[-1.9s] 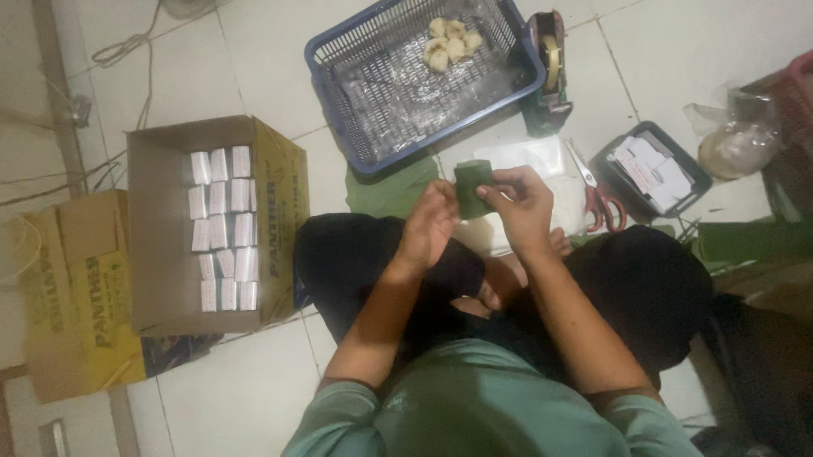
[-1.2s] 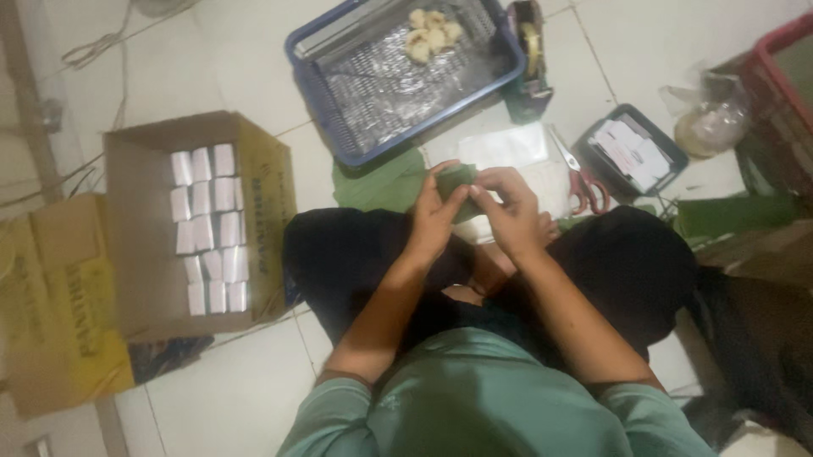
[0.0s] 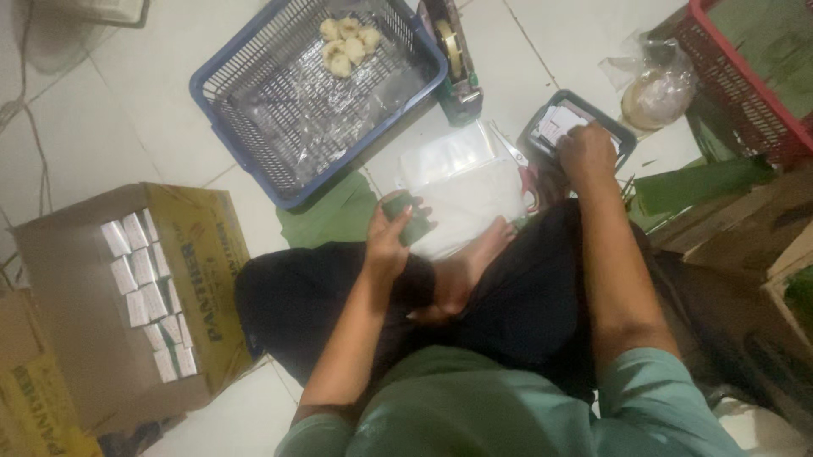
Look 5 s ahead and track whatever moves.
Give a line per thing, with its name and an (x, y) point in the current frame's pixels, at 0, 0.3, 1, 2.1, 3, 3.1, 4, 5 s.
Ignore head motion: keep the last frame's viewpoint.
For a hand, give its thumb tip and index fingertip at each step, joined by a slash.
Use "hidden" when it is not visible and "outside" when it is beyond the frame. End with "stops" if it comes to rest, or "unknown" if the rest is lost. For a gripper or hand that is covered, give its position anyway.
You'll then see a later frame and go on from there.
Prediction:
green leaf-wrapped packet: (406, 217) (427, 218) (430, 223) (396, 222) (372, 235) (364, 238) (408, 226) (390, 197)
left hand: (408, 211)/(404, 194) (429, 210)/(430, 193) (432, 215)/(432, 196) (401, 211)/(396, 192) (382, 223)/(367, 203) (373, 224)/(355, 206) (391, 217)/(397, 215) (394, 225)/(389, 217)
right hand: (565, 134)/(567, 134) (558, 151)/(571, 139) (557, 150)/(574, 136) (478, 213)/(473, 209) (390, 236)/(378, 219) (383, 250)/(371, 221) (486, 76)/(487, 72) (452, 153)/(449, 134)

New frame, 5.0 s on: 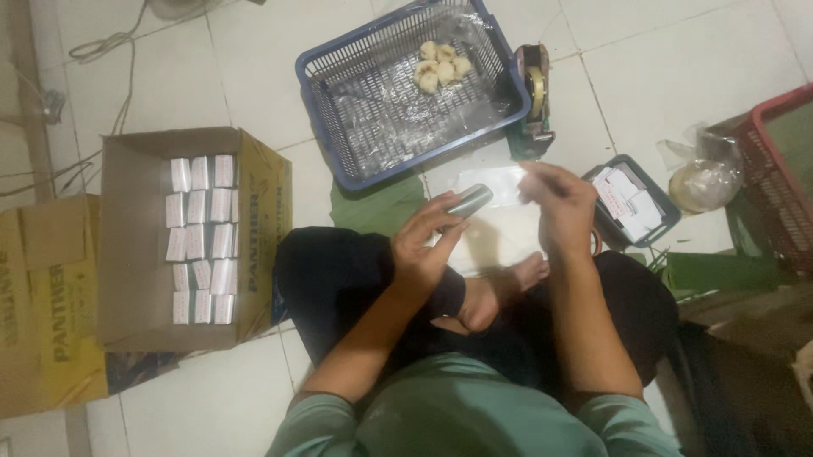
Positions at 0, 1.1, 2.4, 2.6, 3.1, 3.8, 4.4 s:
green leaf-wrapped packet: (466, 203) (252, 221) hidden hidden hidden hidden hidden
translucent plastic wrapping sheet: hidden hidden (501, 239) (501, 239) (487, 236) (466, 240) (461, 265)
left hand: (461, 229)/(460, 221) (268, 233)/(240, 227) (502, 264)/(498, 249) (493, 241)/(497, 235) (471, 221)/(467, 216) (467, 218)/(458, 218) (448, 258)/(444, 262)
right hand: (525, 182)/(527, 165) (426, 244)/(423, 208) (538, 208)/(545, 203) (527, 203)/(534, 196) (495, 214)/(510, 194) (475, 231)/(474, 229) (470, 230)/(469, 239)

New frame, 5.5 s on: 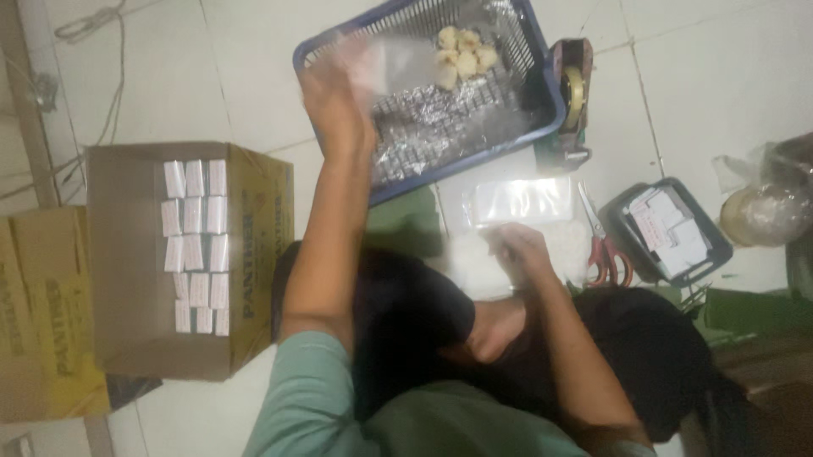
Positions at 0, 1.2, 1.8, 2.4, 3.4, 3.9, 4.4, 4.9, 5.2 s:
translucent plastic wrapping sheet: (387, 66) (432, 68) (471, 248) (454, 342) (453, 302) (463, 276) (451, 250) (462, 264) (468, 264)
pale yellow food piece: (445, 76) (439, 72) (479, 233) (438, 308) (437, 285) (460, 267) (450, 245) (468, 263) (475, 261)
left hand: (350, 64)/(357, 45) (433, 58)/(440, 49) (458, 227)/(461, 214) (412, 293)/(463, 238) (466, 293)/(436, 229) (477, 277)/(480, 234) (464, 245)/(446, 222) (378, 229)/(372, 221) (346, 196)/(344, 194)
right hand: (504, 231)/(492, 234) (473, 244)/(469, 244) (471, 244)/(494, 214) (442, 318)/(454, 300) (490, 295)/(503, 280) (473, 294)/(479, 273) (466, 267)/(481, 239) (479, 253)/(466, 247) (480, 270)/(481, 246)

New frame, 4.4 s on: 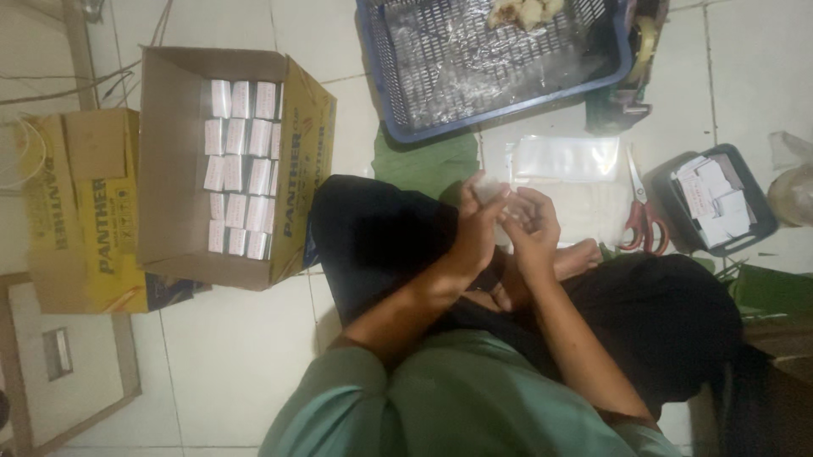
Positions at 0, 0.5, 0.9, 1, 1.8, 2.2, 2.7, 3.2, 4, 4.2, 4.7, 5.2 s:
translucent plastic wrapping sheet: (492, 197) (499, 215) (506, 214) (536, 214) hidden hidden hidden hidden hidden hidden hidden hidden
pale yellow food piece: (489, 194) (503, 216) (512, 214) (543, 214) hidden hidden hidden hidden hidden hidden hidden hidden
green banana leaf wrapper: (427, 163) (427, 163) (427, 163) (428, 166) (487, 249) (504, 221) (503, 220) (528, 201) (513, 225) (514, 223) (503, 223) (512, 227)
clear glossy plastic sheet: hidden hidden hidden hidden hidden hidden (567, 157) (567, 157) (567, 157) (559, 158) (488, 212) (457, 230)
left hand: (503, 196)/(485, 173) (412, 178)/(407, 169) (385, 140)/(382, 139) (387, 144)/(383, 143) (468, 209)/(496, 192) (502, 227)/(493, 181) (494, 220)/(492, 176) (511, 173)/(505, 161) (517, 131)/(510, 130) (514, 129)/(512, 128) (482, 194)/(479, 189) (426, 192)/(431, 193)
right hand: (502, 219)/(520, 192) (515, 207)/(501, 203) (514, 224)/(516, 202) (548, 215)/(547, 192) (507, 233)/(499, 211) (506, 228)/(539, 198) (503, 226)/(515, 204) (531, 202)/(545, 179) (510, 220)/(502, 210) (508, 224)/(505, 212) (503, 230)/(505, 205) (523, 231)/(537, 213)

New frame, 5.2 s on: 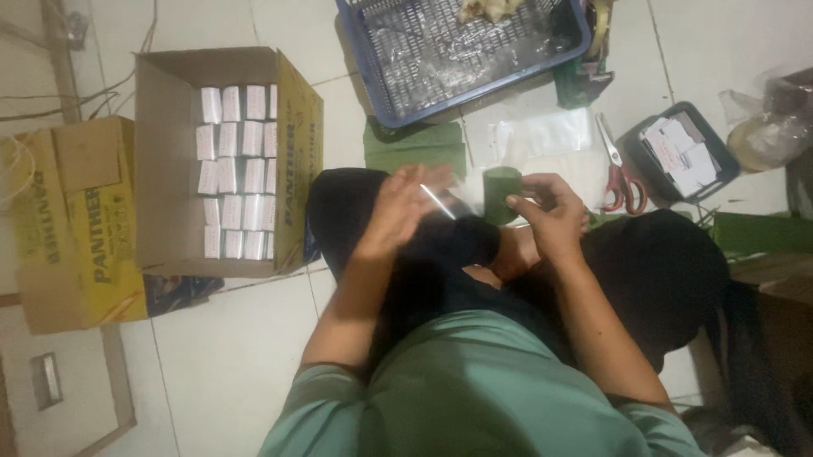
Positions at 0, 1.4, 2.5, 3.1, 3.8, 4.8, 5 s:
green banana leaf wrapper: (502, 194) (478, 209) (502, 211) (511, 209) (515, 214) (487, 188) (472, 184)
clear glossy plastic sheet: (451, 199) (487, 203) (514, 209) (525, 208) (530, 211) hidden hidden
white printed paper label: hidden hidden hidden hidden hidden (678, 139) (510, 268)
left hand: (417, 173)/(422, 174) (487, 205)/(480, 182) (512, 207)/(508, 185) (522, 206)/(517, 185) (527, 209)/(523, 190) (496, 185)/(492, 156) (485, 181)/(475, 153)
right hand: (512, 202)/(522, 183) (545, 189)/(546, 184) (642, 164)/(659, 159) (643, 163)/(660, 156) (658, 161)/(660, 157) (690, 157)/(686, 144) (524, 254)/(520, 244)

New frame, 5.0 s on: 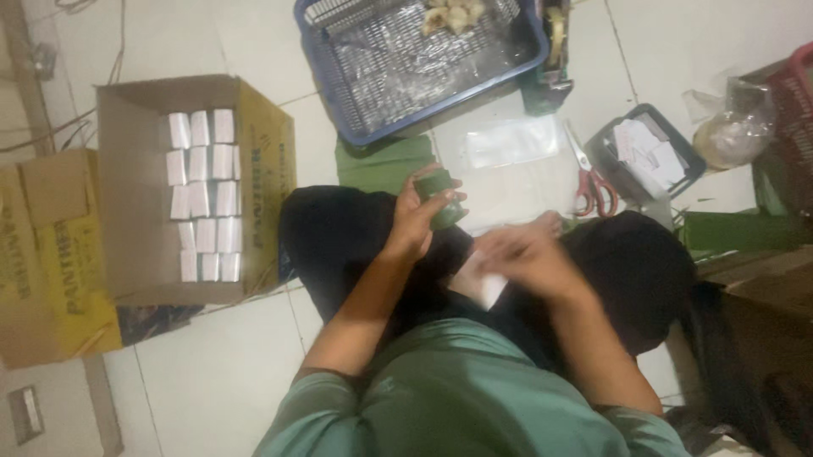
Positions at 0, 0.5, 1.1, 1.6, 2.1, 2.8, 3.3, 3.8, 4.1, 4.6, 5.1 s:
green banana leaf wrapper: (438, 198) (422, 212) (424, 209) (460, 217) (462, 214) (465, 182) (471, 180) (446, 197) (447, 202) (452, 212) (387, 204)
white printed paper label: (479, 281) (460, 205) (431, 210) (469, 212) hidden hidden hidden hidden hidden hidden (386, 201)
left hand: (450, 194)/(440, 167) (440, 217)/(421, 174) (437, 208)/(425, 175) (450, 209)/(453, 203) (452, 198)/(459, 202) (458, 183)/(450, 172) (467, 205)/(476, 195) (443, 218)/(444, 209) (446, 231)/(448, 220) (456, 226)/(455, 217) (383, 226)/(371, 192)
right hand: (492, 266)/(487, 256) (463, 197)/(467, 185) (429, 235)/(445, 196) (474, 218)/(482, 190) (571, 77)/(566, 80) (561, 110)/(563, 109) (504, 188)/(511, 157) (493, 224)/(518, 197) (464, 210)/(487, 171) (482, 217)/(469, 197) (403, 219)/(390, 168)

